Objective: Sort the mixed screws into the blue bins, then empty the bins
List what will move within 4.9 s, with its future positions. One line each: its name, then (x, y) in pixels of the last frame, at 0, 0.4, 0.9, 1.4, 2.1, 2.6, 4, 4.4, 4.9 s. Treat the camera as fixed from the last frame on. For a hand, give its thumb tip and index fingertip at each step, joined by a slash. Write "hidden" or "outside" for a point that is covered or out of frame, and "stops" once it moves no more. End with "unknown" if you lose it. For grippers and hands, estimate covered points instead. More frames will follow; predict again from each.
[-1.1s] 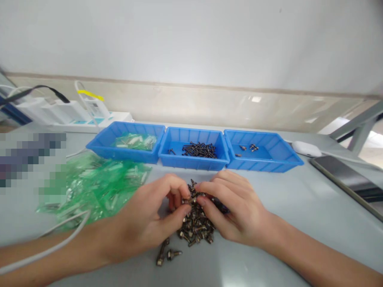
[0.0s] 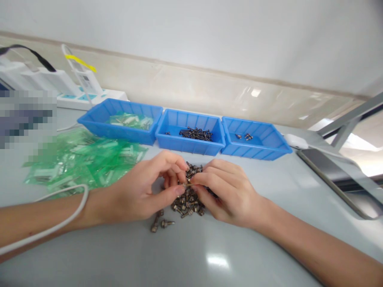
left hand: (179, 185)/(186, 175) (181, 188)/(182, 184) (183, 188)/(181, 191) (183, 189)/(183, 190) (182, 189)/(181, 193) (182, 187)/(181, 196) (183, 187)/(184, 195) stops
right hand: (197, 186)/(192, 188) (199, 184)/(196, 191) (195, 187)/(191, 187) (195, 190)/(193, 189) (192, 194)/(193, 190) (193, 193)/(190, 189) (190, 193)/(189, 189) (190, 194)/(187, 186) (189, 193)/(185, 180)

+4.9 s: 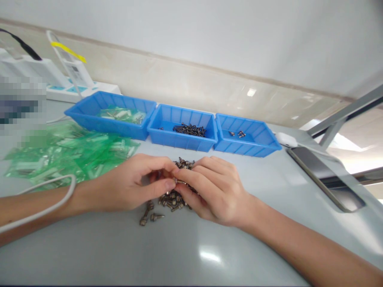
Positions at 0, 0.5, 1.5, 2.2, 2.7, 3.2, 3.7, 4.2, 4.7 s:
metal hex-head screw: (176, 181) (176, 178) (178, 183) (177, 185) (177, 184) (176, 184) (177, 186) (176, 186) (176, 191)
left hand: (173, 181)/(173, 187) (175, 180)/(173, 185) (173, 185)/(170, 190) (172, 185)/(170, 190) (172, 185)/(173, 188) (172, 185)/(172, 189) (172, 186)/(171, 192) (171, 186)/(173, 192) (169, 188)/(171, 194)
right hand: (178, 187)/(174, 174) (181, 183)/(178, 175) (181, 184)/(182, 187) (182, 185)/(183, 187) (181, 186)/(182, 189) (180, 185)/(182, 189) (180, 187)/(184, 189) (182, 186)/(184, 188) (179, 190)/(184, 191)

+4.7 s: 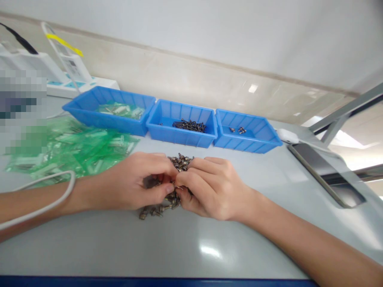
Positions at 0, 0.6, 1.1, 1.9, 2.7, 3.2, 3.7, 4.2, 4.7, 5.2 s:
metal hex-head screw: (175, 186) (174, 185) (174, 186) (173, 188) (169, 189) (172, 180) (173, 177) (173, 180) (172, 179) (172, 183)
left hand: (168, 183)/(170, 189) (169, 183)/(167, 189) (169, 185)/(166, 190) (167, 185)/(166, 193) (167, 188)/(164, 195) (165, 176)/(164, 183) (166, 174)/(166, 179) (166, 176)/(165, 184) (163, 176)/(164, 182) (164, 179)/(164, 186)
right hand: (178, 185)/(183, 186) (177, 184)/(182, 186) (177, 185)/(184, 188) (178, 186)/(181, 191) (174, 188)/(176, 190) (175, 180)/(176, 180) (175, 178)/(177, 177) (175, 178)/(179, 181) (174, 179)/(178, 181) (173, 186)/(176, 184)

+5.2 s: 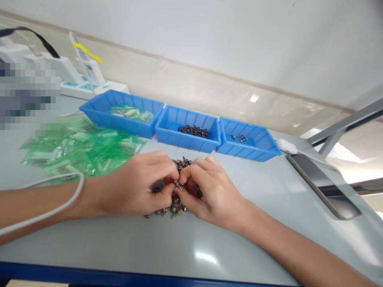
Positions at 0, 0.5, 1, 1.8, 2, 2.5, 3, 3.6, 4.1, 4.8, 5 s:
metal hex-head screw: (178, 184) (177, 184) (177, 185) (178, 181) (178, 180) (178, 179) (178, 179) (179, 177) (179, 176) (181, 172) (181, 171)
left hand: (171, 180)/(170, 187) (170, 181)/(171, 187) (170, 182)/(173, 188) (170, 179)/(171, 184) (170, 180)/(171, 184) (169, 178)/(173, 181) (170, 178)/(175, 181) (170, 175)/(178, 177) (171, 173)/(177, 177) (174, 169)/(180, 170) (175, 169)/(179, 170)
right hand: (179, 187)/(181, 186) (181, 191)/(181, 188) (181, 192)/(181, 188) (174, 191)/(182, 186) (173, 192)/(182, 186) (178, 188)/(182, 184) (176, 189)/(184, 185) (175, 185)/(183, 182) (180, 185)/(183, 182) (185, 176)/(183, 174) (182, 177)/(183, 174)

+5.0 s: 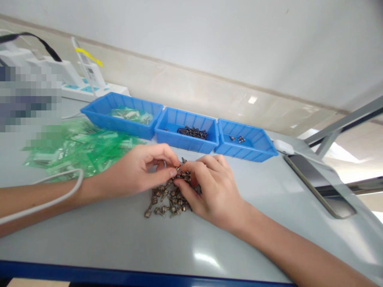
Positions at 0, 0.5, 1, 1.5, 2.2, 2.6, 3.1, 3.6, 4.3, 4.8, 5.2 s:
metal hex-head screw: (180, 171) (181, 170) (182, 170) (182, 168) (179, 170) (180, 169) (183, 168) (183, 168) (183, 167) (180, 166) (184, 164)
left hand: (174, 169)/(178, 170) (177, 170)/(180, 167) (176, 172)/(180, 169) (175, 170)/(178, 170) (179, 170)/(175, 164) (179, 168)/(175, 164) (181, 166)/(176, 159) (181, 166)/(176, 159) (181, 167)/(176, 157) (178, 169)/(176, 158) (180, 163)/(182, 162)
right hand: (180, 177)/(182, 175) (183, 173)/(182, 175) (185, 172)/(184, 176) (187, 171)/(184, 174) (180, 173)/(181, 174) (182, 172)/(180, 170) (184, 171)/(180, 166) (185, 171)/(179, 167) (184, 171)/(176, 166) (187, 171)/(185, 174) (190, 169)/(188, 172)

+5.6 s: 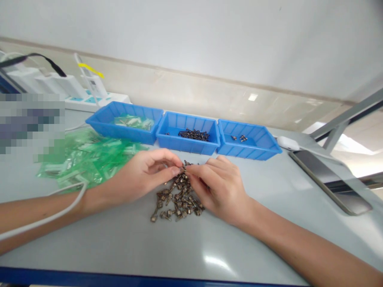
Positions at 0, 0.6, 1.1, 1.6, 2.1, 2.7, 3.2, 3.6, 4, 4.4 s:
metal hex-head screw: (183, 170) (178, 170) (177, 171) (176, 171) (181, 171) (180, 177) stops
left hand: (179, 169)/(181, 169) (175, 171)/(176, 166) (174, 173)/(174, 169) (175, 171)/(176, 169) (179, 172)/(180, 173) (181, 178)/(179, 177) (176, 176)/(179, 178) (176, 177)/(180, 180) (176, 177)/(181, 179) (178, 182)/(181, 185)
right hand: (192, 173)/(188, 175) (185, 175)/(184, 172) (183, 175)/(183, 174) (185, 173)/(184, 175) (186, 176)/(185, 178) (186, 180)/(186, 183) (186, 181)/(187, 183) (185, 181)/(187, 185) (186, 182)/(188, 183) (186, 180)/(186, 179)

